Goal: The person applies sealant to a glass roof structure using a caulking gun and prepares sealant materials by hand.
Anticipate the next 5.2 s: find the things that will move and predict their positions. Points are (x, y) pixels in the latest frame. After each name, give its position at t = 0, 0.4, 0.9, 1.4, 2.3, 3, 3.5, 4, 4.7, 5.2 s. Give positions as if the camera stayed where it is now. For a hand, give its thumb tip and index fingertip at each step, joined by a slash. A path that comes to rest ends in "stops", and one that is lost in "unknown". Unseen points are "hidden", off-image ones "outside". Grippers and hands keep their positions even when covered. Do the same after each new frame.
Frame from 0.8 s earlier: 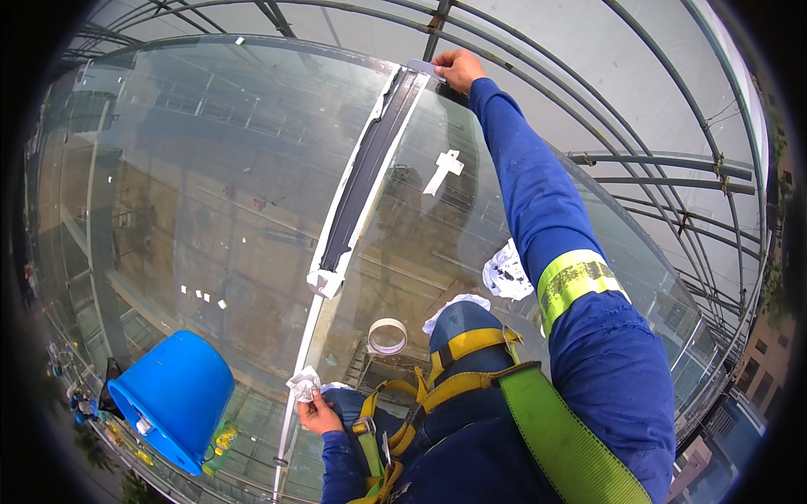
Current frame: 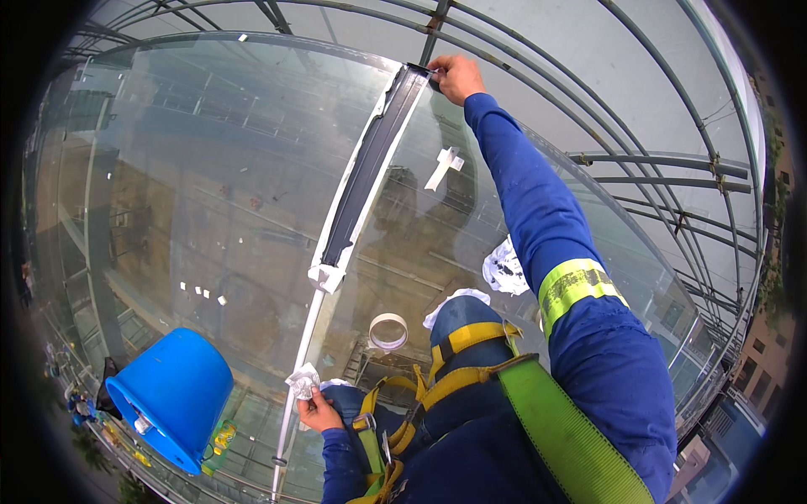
small metal spatula: (422, 71) (418, 76) (417, 80) (417, 82) (401, 105) (390, 133) (377, 157) (363, 188) (348, 231) (340, 253)
right hand: (436, 74)/(431, 68) (434, 85)/(427, 76) (433, 86)/(426, 78) (433, 87)/(426, 81) (418, 117)/(410, 107) (406, 147)/(397, 136) (392, 169)/(385, 160) (378, 203)/(371, 192) (362, 246)/(355, 233) (355, 263)/(349, 251)

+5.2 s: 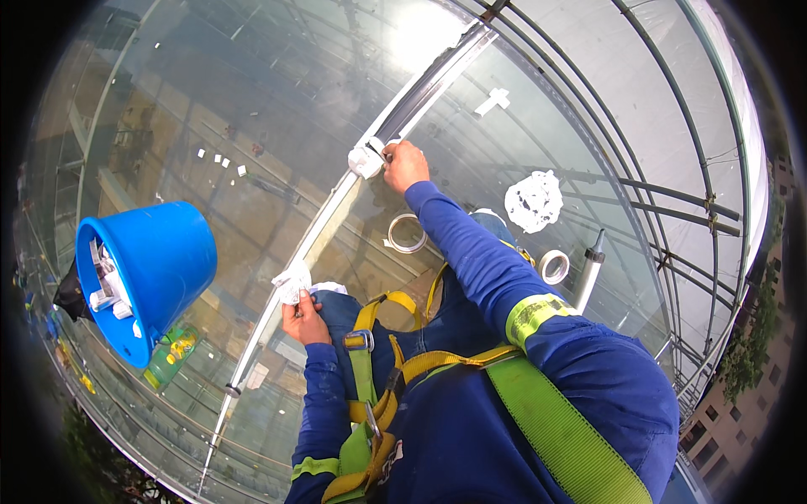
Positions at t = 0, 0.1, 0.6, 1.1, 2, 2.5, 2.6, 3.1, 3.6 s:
small metal spatula: (378, 151) (377, 152) (378, 153) (380, 150) (389, 161) (444, 226) (456, 250) (487, 369) (452, 421)
crumpled white paper wipe: (293, 281) (292, 281) (292, 281) (292, 281) (292, 279) (319, 282) (342, 293) (410, 363) (417, 407)
right hand: (390, 164)/(386, 152) (389, 165)/(385, 154) (393, 163)/(387, 153) (394, 157)/(388, 149) (398, 171)/(393, 167) (455, 244)/(448, 233) (467, 270)/(460, 256) (497, 384)/(491, 366) (477, 419)/(478, 419)

